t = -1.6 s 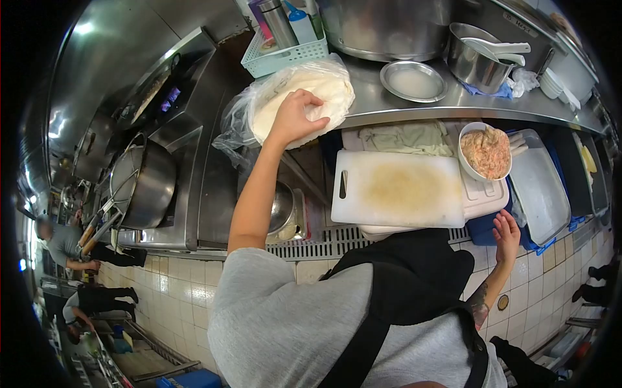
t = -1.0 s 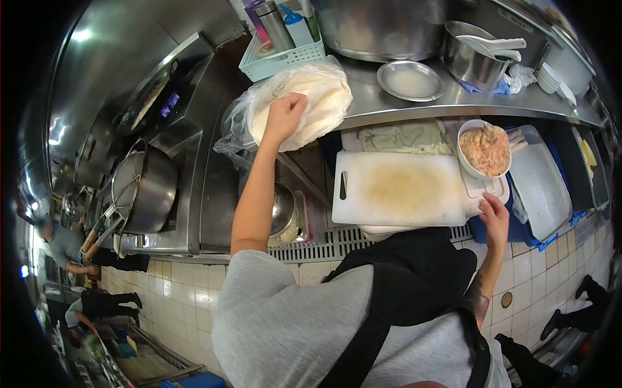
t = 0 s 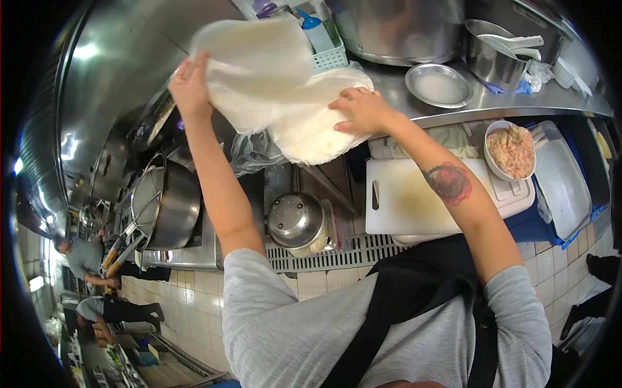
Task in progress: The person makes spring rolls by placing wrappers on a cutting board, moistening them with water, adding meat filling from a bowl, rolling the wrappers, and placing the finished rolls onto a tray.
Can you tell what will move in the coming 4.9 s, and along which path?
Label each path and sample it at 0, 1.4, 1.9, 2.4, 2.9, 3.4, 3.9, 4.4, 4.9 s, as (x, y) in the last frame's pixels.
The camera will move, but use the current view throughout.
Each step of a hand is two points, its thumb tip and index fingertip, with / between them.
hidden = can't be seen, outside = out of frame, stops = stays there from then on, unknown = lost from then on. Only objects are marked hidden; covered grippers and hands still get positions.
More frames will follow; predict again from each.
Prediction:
thin round spring roll wrapper: (255, 73) (426, 190) (434, 196) (444, 183) (447, 196) (446, 201) stops
thin round spring roll wrapper: (255, 73) (422, 189) (424, 196) (355, 161) (306, 68) (329, 115) stops
left hand: (205, 53)/(207, 51) (455, 204)/(444, 184) (409, 182)/(413, 180) (316, 115)/(326, 109) (257, 49)/(268, 45) (296, 134)/(285, 122) (448, 223)/(450, 196) (446, 218)/(450, 191) (431, 200)/(434, 193)
right hand: (338, 130)/(331, 106) (454, 199)/(445, 196) (465, 201)/(460, 195) (480, 198)/(476, 205) (484, 195)/(475, 186) (471, 163)/(452, 155) (471, 190)/(471, 179) (458, 129)/(460, 115) (443, 110)/(444, 101)

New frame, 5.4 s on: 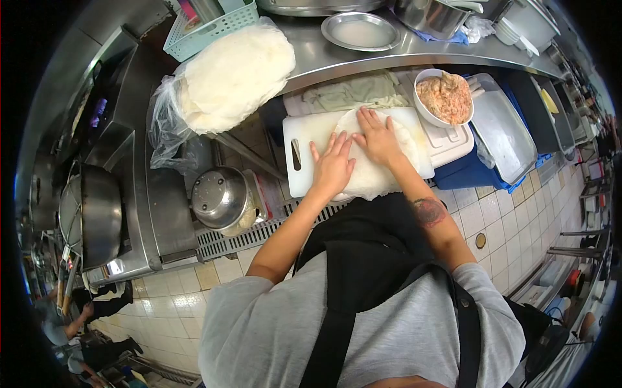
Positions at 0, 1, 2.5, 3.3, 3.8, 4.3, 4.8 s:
portion of pink meat filling: hidden hidden hidden hidden hidden (438, 97) (428, 119)
left hand: (351, 161)/(350, 140) (310, 168)/(319, 156) (335, 183)/(328, 160) (335, 184)/(333, 171) (326, 177)/(324, 167) (330, 183)/(331, 172) (336, 177)/(333, 161)
right hand: (354, 136)/(361, 112) (363, 55)/(364, 43) (426, 109)/(436, 98) (436, 77)/(440, 75) (449, 85)/(451, 83) (446, 82)/(448, 80) (430, 131)/(423, 115)

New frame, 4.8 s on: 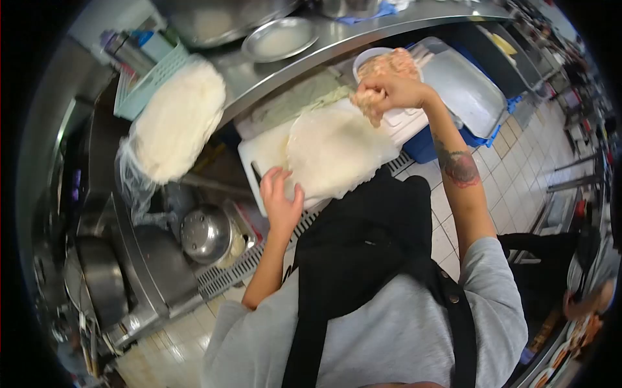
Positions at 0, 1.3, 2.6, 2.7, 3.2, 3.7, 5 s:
portion of pink meat filling: (368, 102) (336, 168) (324, 174) (325, 174) (326, 171) (329, 171) (336, 167)
left hand: (296, 186)/(289, 172) (324, 180)/(322, 167) (324, 178)/(326, 163) (323, 176)/(323, 164) (326, 179)/(325, 165) (316, 183)/(317, 169) (330, 176)/(329, 163)
right hand: (374, 113)/(363, 99) (349, 157)/(346, 153) (332, 174)/(330, 170) (331, 173)/(331, 168) (334, 176)/(330, 165) (348, 172)/(339, 160) (352, 168)/(339, 158)

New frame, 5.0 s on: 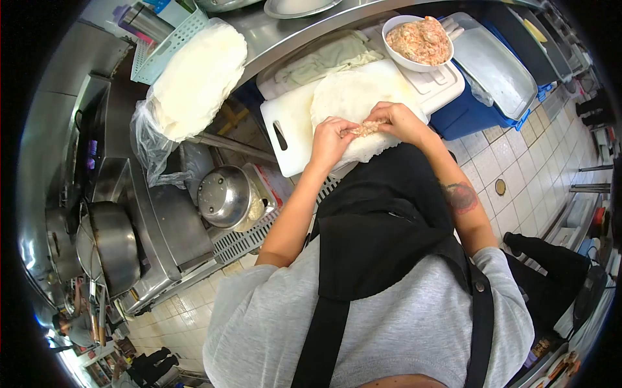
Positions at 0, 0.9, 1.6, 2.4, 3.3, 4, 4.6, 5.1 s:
left hand: (356, 138)/(355, 125) (385, 135)/(380, 123) (394, 132)/(395, 120) (338, 140)/(336, 131) (335, 145)/(339, 132) (337, 140)/(335, 133) (332, 142)/(329, 135) (336, 143)/(330, 130)
right hand: (380, 132)/(366, 120) (389, 123)/(390, 121) (402, 131)/(399, 121) (389, 136)/(386, 120) (345, 142)/(348, 134) (402, 125)/(399, 114) (430, 66)/(430, 64) (396, 116)/(391, 111)

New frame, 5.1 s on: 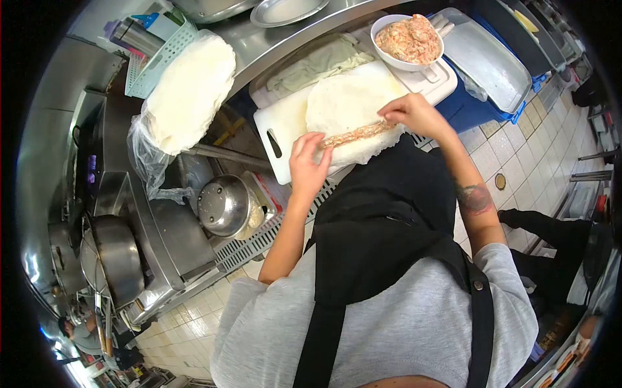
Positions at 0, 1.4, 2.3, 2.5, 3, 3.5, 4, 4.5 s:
portion of pink meat filling: (358, 134) (364, 133) (360, 134) (354, 136) (361, 133) (361, 132) (361, 132) (344, 124)
left hand: (329, 149)/(323, 136) (367, 138)/(366, 128) (326, 150)/(326, 139) (324, 152)/(326, 139) (323, 152)/(322, 139) (333, 164)/(326, 147) (355, 158)/(359, 146) (331, 109)/(337, 99)
right hand: (388, 118)/(383, 113) (394, 131)/(387, 116) (329, 153)/(335, 141) (364, 139)/(366, 132) (398, 133)/(394, 114) (379, 154)/(381, 154) (385, 144)/(379, 143) (364, 117)/(360, 107)

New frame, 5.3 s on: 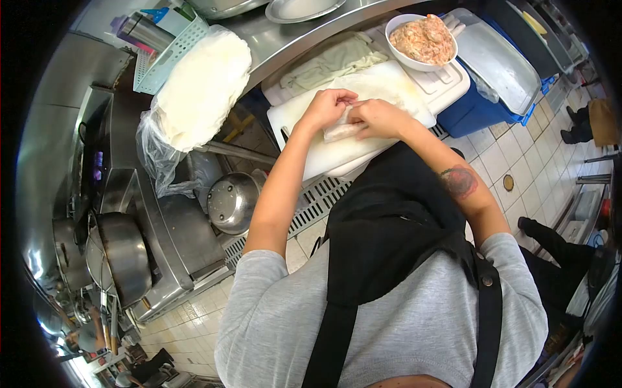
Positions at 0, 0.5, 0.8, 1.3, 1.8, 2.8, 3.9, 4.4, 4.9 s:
portion of pink meat filling: (356, 128) (358, 129) (365, 127) (360, 129) (361, 131) (370, 129) (374, 131) (373, 130) (369, 124)
left hand: (340, 105)/(354, 97) (346, 104)/(358, 98) (382, 93)/(385, 89) (378, 92)/(381, 87) (378, 92)/(383, 88) (374, 92)/(382, 89) (358, 145)/(356, 135) (351, 144)/(347, 132) (339, 134)/(337, 129)
right hand: (359, 137)/(354, 126) (373, 130)/(363, 118) (395, 128)/(390, 120) (376, 134)/(372, 124) (357, 140)/(353, 127) (357, 143)/(354, 131) (399, 133)/(399, 122) (403, 128)/(403, 118) (400, 112)/(401, 108)

